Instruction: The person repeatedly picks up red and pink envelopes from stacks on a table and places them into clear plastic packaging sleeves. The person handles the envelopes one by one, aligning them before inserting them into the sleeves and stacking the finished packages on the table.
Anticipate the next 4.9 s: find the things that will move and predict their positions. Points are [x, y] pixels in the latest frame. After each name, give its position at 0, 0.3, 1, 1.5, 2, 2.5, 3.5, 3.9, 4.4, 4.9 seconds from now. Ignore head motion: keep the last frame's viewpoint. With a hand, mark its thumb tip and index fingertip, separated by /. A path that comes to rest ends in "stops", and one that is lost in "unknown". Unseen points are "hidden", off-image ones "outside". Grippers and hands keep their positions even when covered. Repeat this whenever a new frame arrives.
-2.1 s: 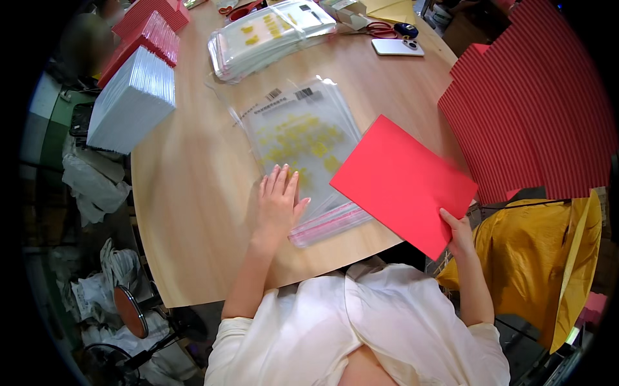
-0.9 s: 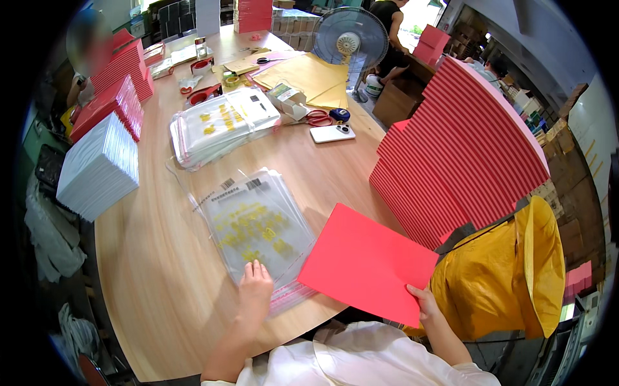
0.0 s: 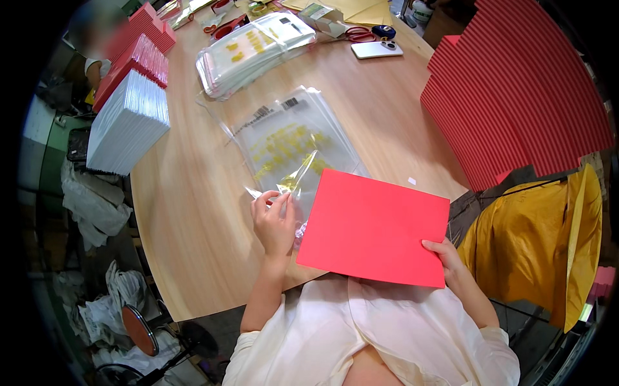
red paper sheets: [375, 229] [374, 245] [376, 217] [374, 216] [376, 214] [373, 212] [385, 200] [416, 153] [404, 20] outside
clear plastic sleeve with yellow print: [285, 164] [292, 168] [285, 175] [282, 172] [284, 169] [283, 178] [288, 179] [299, 182] [305, 158] [320, 141]
left hand: [290, 199]/[288, 195] [290, 199]/[288, 196] [288, 235]/[262, 222] [291, 227]/[292, 226] [293, 228]/[297, 226] [292, 221]/[298, 217] [323, 239]/[330, 234] [299, 133]/[295, 100] [283, 99]/[277, 92] [255, 68]/[251, 61]
right hand: [424, 242]/[419, 229] [423, 246]/[415, 233] [420, 238]/[417, 229] [421, 237]/[417, 227] [420, 237]/[420, 226] [418, 237]/[416, 227] [432, 221]/[431, 207] [479, 149]/[473, 136] outside outside

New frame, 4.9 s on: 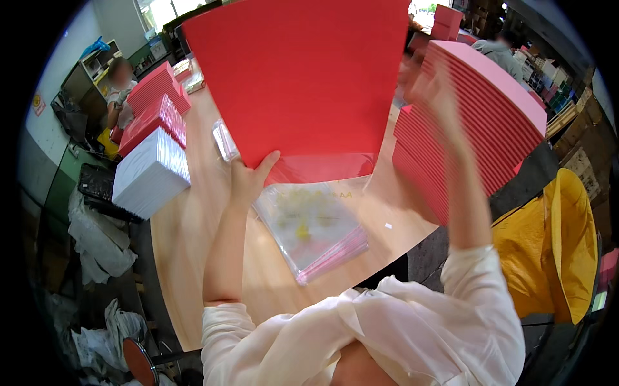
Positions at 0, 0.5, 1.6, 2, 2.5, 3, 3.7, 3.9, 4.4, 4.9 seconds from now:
red paper sheets: [302, 87] [312, 112] [320, 197] [325, 211] [326, 217] [326, 217] [327, 220] stops
clear plastic sleeve with yellow print: [314, 198] [324, 177] [321, 197] [327, 214] [326, 222] [326, 223] [329, 223] [328, 225] [331, 222] [324, 222]
thin adhesive backing strip: hidden hidden hidden [363, 249] [363, 249] [362, 253] [359, 257] [435, 252] hidden hidden
left hand: [274, 152]/[270, 145] [276, 142]/[273, 135] [346, 183]/[355, 166] [318, 263]/[310, 265] [328, 277]/[318, 275] [327, 278]/[319, 272] [316, 276]/[315, 276] [312, 280]/[311, 280] [310, 279]/[310, 279] [306, 277]/[304, 279]
right hand: [394, 84]/[402, 48] [355, 149]/[357, 122] [359, 233]/[367, 215] [352, 255]/[356, 247] [351, 267]/[352, 262] [335, 277]/[335, 272] [390, 248]/[388, 245] [455, 239]/[455, 238] [407, 251]/[407, 244] [378, 239]/[380, 237]

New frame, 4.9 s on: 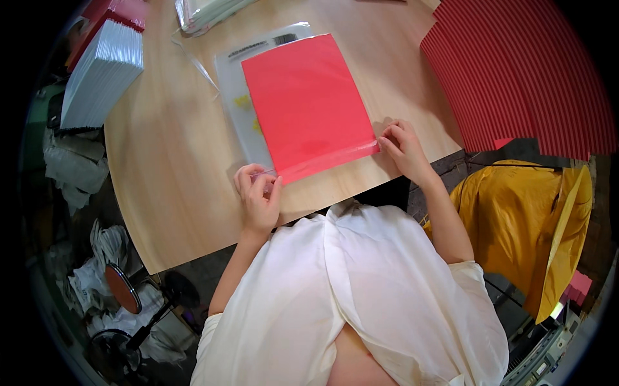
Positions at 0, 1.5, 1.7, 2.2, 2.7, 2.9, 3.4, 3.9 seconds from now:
red paper sheets: [309, 106] [287, 84] [172, 123] [146, 190] [149, 184] [140, 188] stops
clear plastic sleeve with yellow print: [309, 106] [284, 83] [168, 124] [145, 190] [149, 184] [140, 188] stops
left hand: [278, 180]/[274, 184] [247, 137]/[238, 118] [168, 186]/[161, 169] [144, 225]/[135, 213] [149, 220]/[139, 212] [149, 191]/[140, 183] [469, 83]/[495, 65] unknown
right hand: [383, 140]/[387, 139] [371, 157]/[385, 117] [380, 153]/[387, 119] [357, 158]/[353, 132] [401, 141]/[400, 109] unknown

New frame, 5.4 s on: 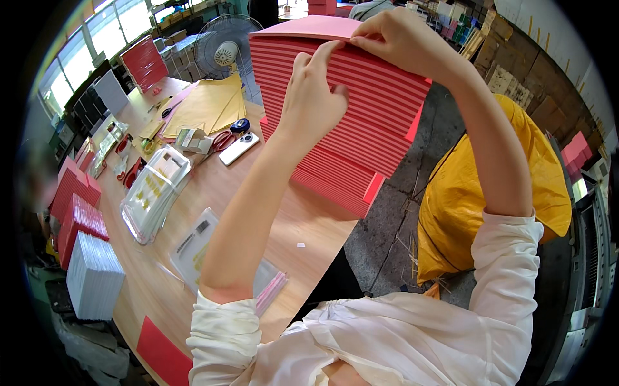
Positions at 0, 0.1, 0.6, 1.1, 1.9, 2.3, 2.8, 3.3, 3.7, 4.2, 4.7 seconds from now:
pink paper sheets: [324, 27] [327, 25] [323, 18] [251, 14] [248, 282] [258, 277] [253, 270] [313, 240] [320, 249] [307, 283] [294, 289]
clear plastic sleeve with yellow print: [196, 257] [196, 257] [196, 257] [196, 257] [196, 257] [196, 257] [196, 257] [204, 277] stops
left hand: [336, 86]/[336, 45] [338, 84]/[338, 41] [327, 85]/[320, 38] [165, 44]/[119, 46] [222, 302]/[218, 296] [229, 301]/[223, 296] [228, 297]/[223, 292] [237, 306]/[221, 291] [237, 300]/[224, 289] [226, 298]/[225, 293] [229, 308]/[223, 302]
right hand: [359, 40]/[359, 36] [361, 44]/[358, 34] [372, 12]/[367, 7] unknown

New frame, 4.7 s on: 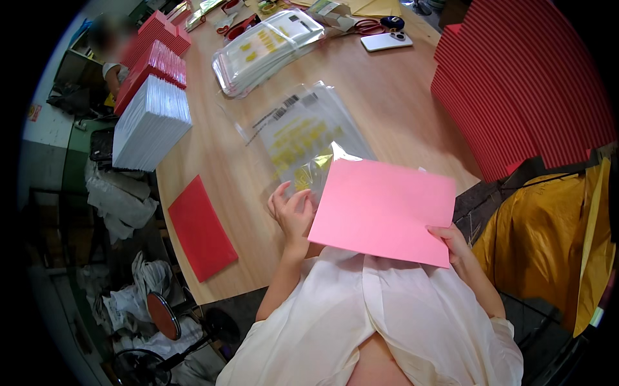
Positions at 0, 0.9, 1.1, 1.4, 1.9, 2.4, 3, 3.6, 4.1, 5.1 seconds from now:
pink paper sheets: [384, 211] [383, 206] [383, 205] [383, 206] [382, 203] [375, 197] [406, 130] outside outside outside
clear plastic sleeve with yellow print: [305, 154] [303, 156] [297, 160] [300, 163] [298, 160] [288, 169] [305, 153] [350, 113] [345, 109] [355, 117]
left hand: [306, 199]/[303, 190] [301, 217]/[283, 205] [310, 223]/[285, 209] [312, 225]/[293, 211] [313, 222]/[304, 212] [309, 209]/[313, 203] [294, 111]/[290, 71] [270, 47]/[271, 38] [277, 34]/[260, 20] [281, 71]/[290, 54]
right hand: [429, 228]/[423, 217] [423, 229]/[419, 219] [423, 229]/[420, 220] [423, 229]/[422, 220] [423, 229]/[422, 219] [416, 220]/[415, 210] [475, 125]/[468, 118] [505, 41]/outside [404, 66]/[409, 15] [427, 73]/[423, 32]

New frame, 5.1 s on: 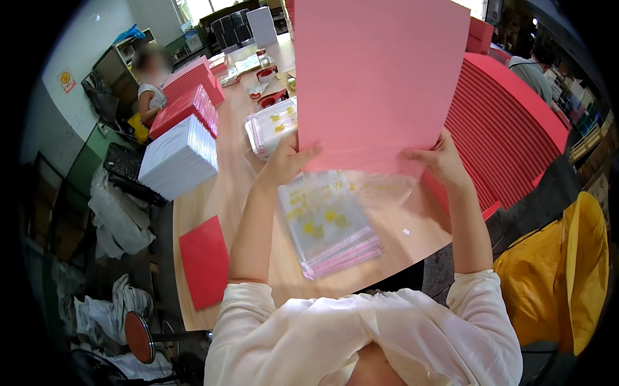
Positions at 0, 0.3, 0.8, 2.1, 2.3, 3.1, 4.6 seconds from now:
pink paper sheets: [375, 85] [391, 97] [388, 86] [357, 135] [357, 111] [353, 197] [345, 217]
clear plastic sleeve with yellow print: [356, 188] [343, 198] [343, 193] [350, 205] [345, 208] [352, 198] [347, 221]
left hand: [317, 144]/[322, 134] [326, 146]/[332, 136] [331, 147]/[335, 134] [319, 141]/[312, 118] [317, 145]/[307, 123] [316, 147]/[311, 123] [338, 275]/[328, 260]
right hand: [405, 152]/[405, 125] [438, 100]/[434, 92] [445, 78]/[438, 70] [396, 151]/[401, 131] [389, 153]/[388, 140] [380, 162]/[380, 112] [356, 271]/[360, 268]

